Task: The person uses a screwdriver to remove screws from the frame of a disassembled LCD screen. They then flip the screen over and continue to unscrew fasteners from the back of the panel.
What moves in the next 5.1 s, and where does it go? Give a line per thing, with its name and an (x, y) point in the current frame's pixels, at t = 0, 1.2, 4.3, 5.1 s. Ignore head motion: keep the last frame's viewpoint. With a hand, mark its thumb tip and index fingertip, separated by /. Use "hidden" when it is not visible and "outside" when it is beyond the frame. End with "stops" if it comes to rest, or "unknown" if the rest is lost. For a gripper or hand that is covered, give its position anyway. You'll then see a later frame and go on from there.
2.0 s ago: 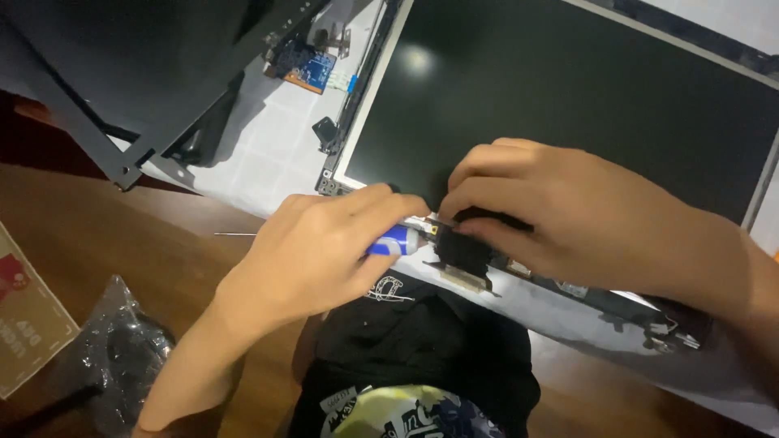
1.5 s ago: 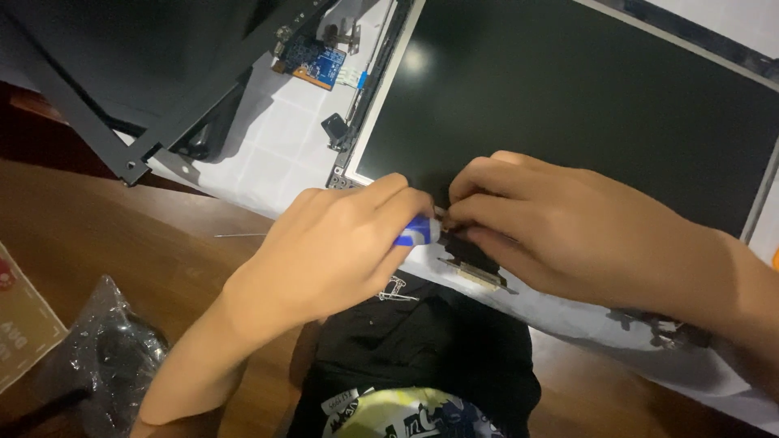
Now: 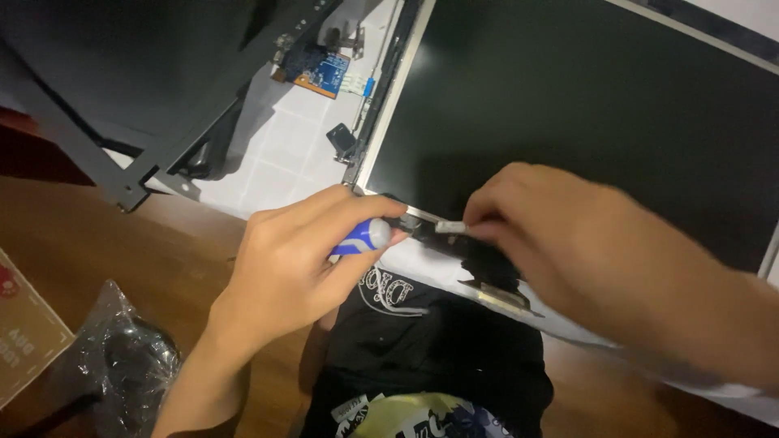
blue and grey screwdriver: (358, 238) (385, 225) (423, 282) (412, 289)
LCD screen panel: (590, 134) (587, 124) (585, 144) (565, 131)
left hand: (395, 235)/(397, 216) (393, 202)/(419, 197) (446, 256)/(446, 240) (408, 252)/(440, 250)
right hand: (486, 226)/(473, 235) (468, 270)/(480, 248) (624, 290)/(609, 245) (501, 259)/(479, 241)

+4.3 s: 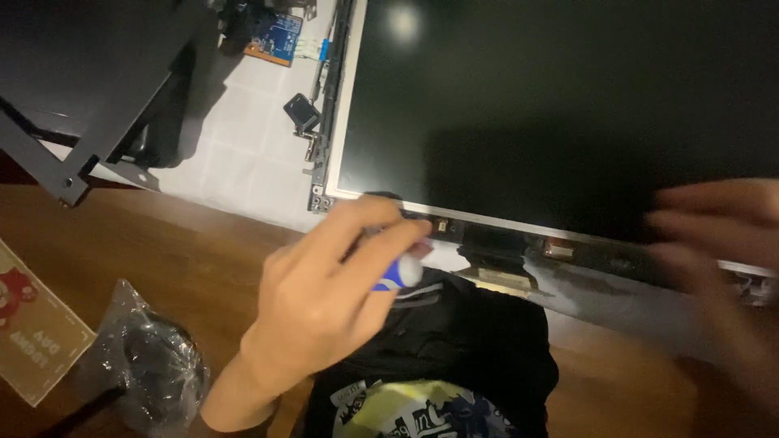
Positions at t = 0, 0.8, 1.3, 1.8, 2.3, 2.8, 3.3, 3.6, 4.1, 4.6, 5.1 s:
blue and grey screwdriver: (394, 276) (383, 285) (386, 287) (387, 287) (376, 283) (371, 267) (359, 258) (361, 255) (346, 242) (334, 245) (379, 268)
LCD screen panel: (566, 109) (544, 96) (554, 94) (555, 93) (553, 99) (565, 95) (560, 97) (560, 96) (569, 92) (582, 91) (561, 97)
left hand: (418, 247)/(417, 230) (378, 244)/(412, 240) (360, 254)/(413, 243) (376, 245)/(410, 243) (396, 248)/(408, 236) (399, 233)/(407, 220) (381, 224)/(394, 207) (371, 222)/(395, 207) (354, 209)/(379, 191) (364, 215)/(374, 195) (384, 226)/(409, 221)
right hand: (626, 270)/(608, 222) (481, 246)/(456, 227) (472, 237)/(441, 230) (477, 241)/(454, 224) (452, 267)/(456, 238) (465, 240)/(444, 227) (473, 237)/(458, 227) (470, 239)/(458, 237) (462, 248)/(481, 262) (455, 256)/(482, 259) (488, 250)/(478, 240)

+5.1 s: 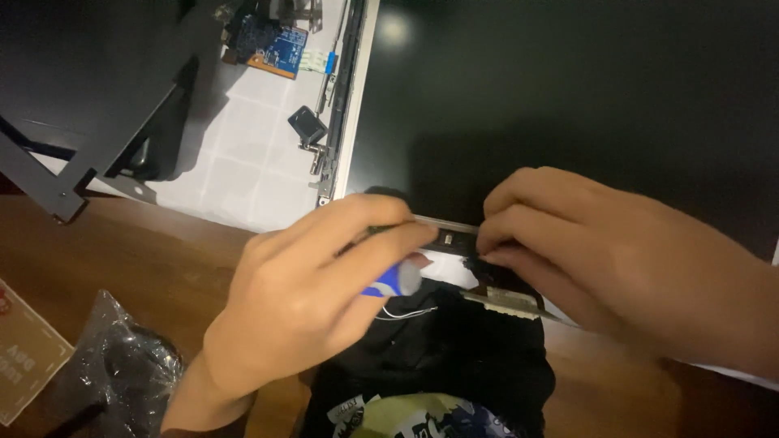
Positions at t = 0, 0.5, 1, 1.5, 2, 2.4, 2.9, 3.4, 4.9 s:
blue and grey screwdriver: (389, 281) (424, 286) (438, 279) (419, 307) (406, 303) (429, 309) (437, 299) (415, 287) (430, 267)
left hand: (394, 238)/(419, 233) (384, 255)/(431, 251) (399, 254)/(433, 250) (404, 243)/(449, 251) (387, 249)/(435, 253) (395, 281)/(439, 256) (404, 255)/(433, 252) (388, 285)/(432, 256) (423, 277)/(436, 252)
right hand: (496, 261)/(486, 251) (494, 272)/(482, 253) (491, 270)/(487, 258) (488, 269)/(488, 258) (487, 269)/(484, 258) (487, 269)/(486, 260) (490, 269)/(485, 258) (491, 289)/(487, 266) (489, 289)/(489, 268)

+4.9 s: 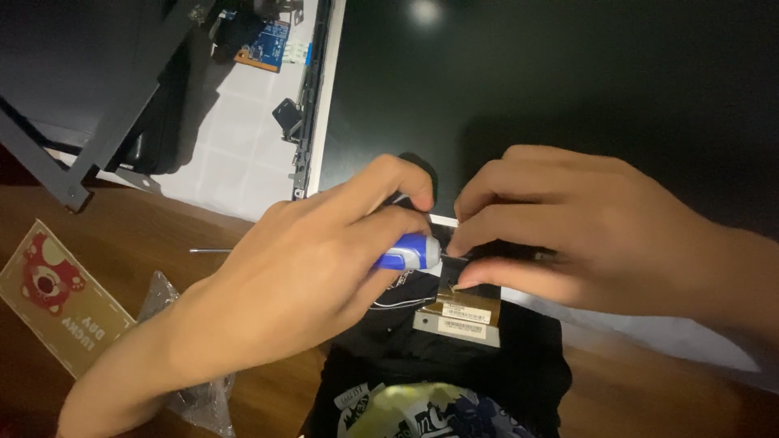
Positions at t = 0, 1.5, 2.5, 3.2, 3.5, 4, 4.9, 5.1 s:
blue and grey screwdriver: (402, 253) (399, 253) (389, 253) (376, 264) (384, 277) (401, 244) (392, 260) (377, 260)
left hand: (394, 263)/(408, 238) (378, 201)/(400, 215) (379, 207)/(402, 216) (359, 239)/(389, 235) (356, 258)/(394, 236) (375, 203)/(389, 215) (390, 209)/(404, 219) (382, 215)/(401, 225)
right hand: (459, 277)/(459, 255) (459, 286)/(452, 255) (456, 287)/(434, 241) (459, 282)/(445, 247) (461, 284)/(451, 252) (460, 286)/(452, 250) (449, 288)/(451, 240) (447, 289)/(444, 235)

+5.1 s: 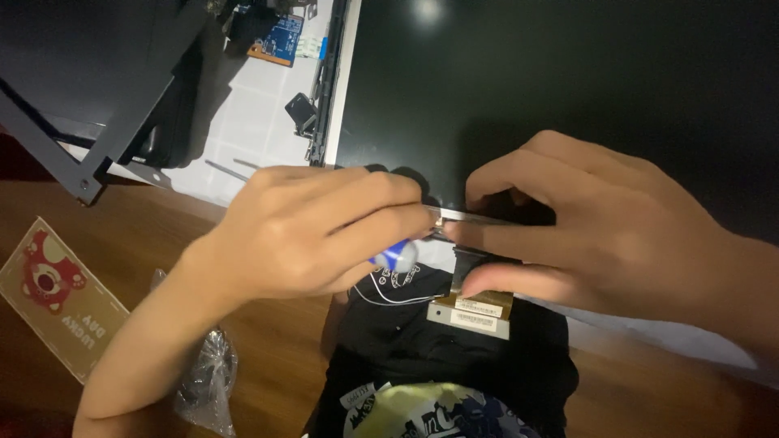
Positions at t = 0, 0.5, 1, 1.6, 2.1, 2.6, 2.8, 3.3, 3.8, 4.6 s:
blue and grey screwdriver: (392, 255) (368, 276) (370, 278) (239, 101) (241, 99) (235, 115) (370, 276) (355, 269) (448, 287) outside
LCD screen panel: (570, 83) (571, 86) (573, 88) (570, 86) (572, 89) (572, 90) (573, 91) (573, 91) (605, 86) (597, 84)
left hand: (398, 210)/(416, 220) (389, 217)/(392, 220) (376, 221)/(411, 221) (369, 202)/(379, 213) (365, 200)/(362, 213) (367, 205)/(361, 216) (358, 197)/(388, 212) (356, 228)/(411, 232) (488, 233)/(551, 221) (524, 230)/(596, 161)
right hand: (460, 285)/(458, 232) (465, 291)/(457, 239) (465, 289)/(452, 237) (468, 291)/(451, 240) (469, 296)/(456, 242) (467, 296)/(457, 238) (468, 294)/(459, 238) (471, 294)/(463, 241) (582, 257)/(573, 246) outside

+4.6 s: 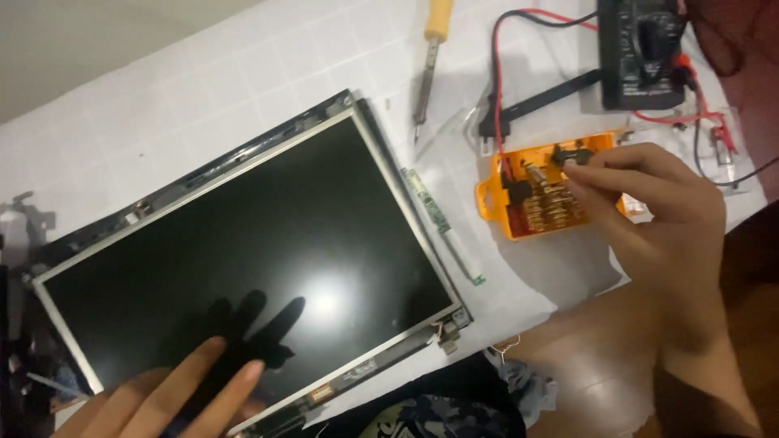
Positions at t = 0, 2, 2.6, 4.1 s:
blue and grey screwdriver: (61, 387) outside outside (324, 373)
left hand: (257, 422)/(257, 364) outside outside/(46, 408) (349, 373)/(323, 324)
right hand: (576, 179)/(570, 167) (365, 283)/(350, 266) (407, 266)/(400, 232) (467, 325)/(445, 276)

